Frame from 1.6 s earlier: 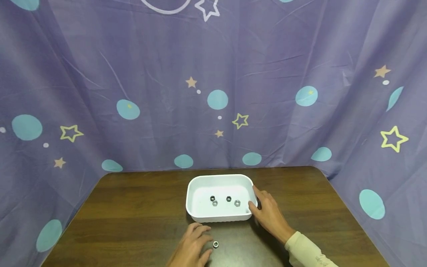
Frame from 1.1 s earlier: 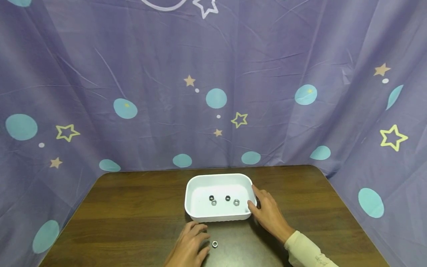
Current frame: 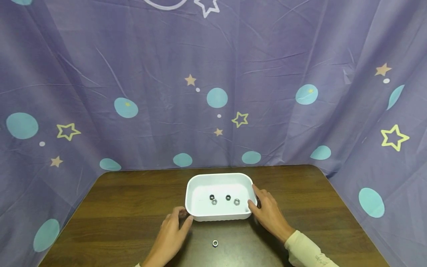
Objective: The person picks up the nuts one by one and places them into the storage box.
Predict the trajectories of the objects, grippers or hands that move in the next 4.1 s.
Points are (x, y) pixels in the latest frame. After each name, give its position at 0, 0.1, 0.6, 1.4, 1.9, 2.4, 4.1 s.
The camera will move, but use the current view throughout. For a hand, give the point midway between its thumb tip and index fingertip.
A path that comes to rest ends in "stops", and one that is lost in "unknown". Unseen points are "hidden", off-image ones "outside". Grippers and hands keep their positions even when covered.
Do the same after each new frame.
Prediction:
left hand: (185, 213) (183, 208) (185, 199) stops
right hand: (246, 193) (246, 193) (246, 193) (250, 194) (253, 204) (246, 222) (227, 264)

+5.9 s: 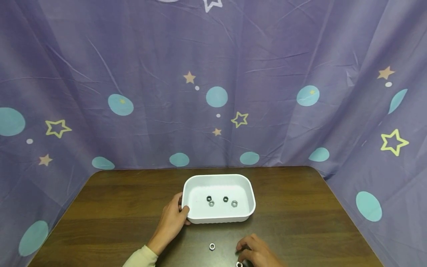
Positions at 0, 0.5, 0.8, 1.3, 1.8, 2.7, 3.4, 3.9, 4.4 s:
silver hex nut: (239, 264) (246, 254) (249, 246) (249, 230) (248, 223) (239, 214) (236, 206) (232, 202) (228, 200)
right hand: (235, 263) (241, 256) (244, 249) (243, 234) (243, 227) (234, 216) (233, 208) (229, 206) (225, 203)

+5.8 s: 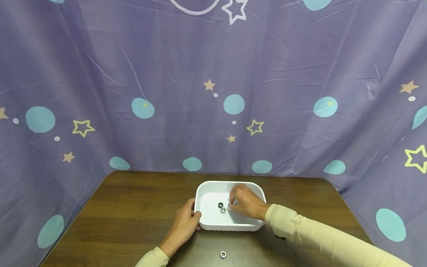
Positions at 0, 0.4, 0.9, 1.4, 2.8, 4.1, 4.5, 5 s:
right hand: (227, 206) (227, 207) (224, 207) (227, 203) (245, 209) (256, 208) stops

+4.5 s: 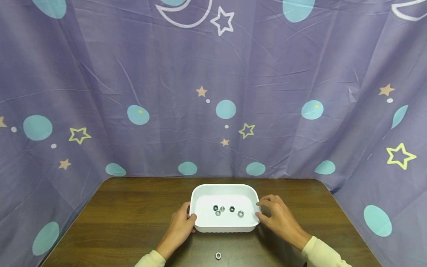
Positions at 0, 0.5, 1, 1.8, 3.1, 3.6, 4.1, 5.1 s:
left hand: (189, 208) (189, 209) (189, 208) (189, 209) (188, 222) (191, 228) (194, 233) (203, 244)

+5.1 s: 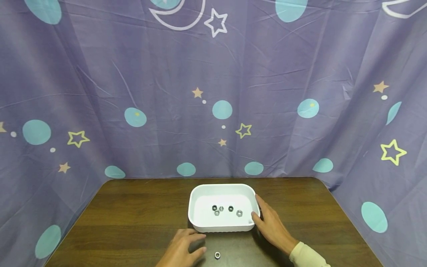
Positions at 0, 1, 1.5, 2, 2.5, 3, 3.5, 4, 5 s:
silver hex nut: (218, 255) (218, 255) (218, 255) (218, 255) (218, 255) (218, 255) (215, 257) (209, 255) (200, 247)
left hand: (202, 244) (209, 251) (213, 257) (214, 257) (214, 257) (213, 256) (210, 258) (203, 258) (195, 250)

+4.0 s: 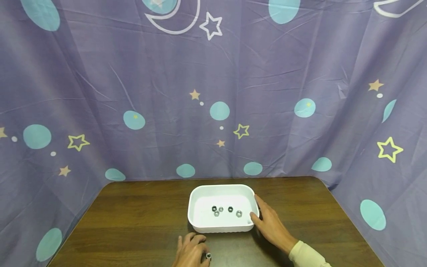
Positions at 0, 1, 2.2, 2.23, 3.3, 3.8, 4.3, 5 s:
silver hex nut: (209, 256) (200, 248) (192, 233) (192, 233) (195, 225) (200, 219) (202, 215) (210, 210)
left hand: (203, 258) (194, 251) (187, 236) (187, 236) (191, 228) (194, 222) (197, 218) (204, 212)

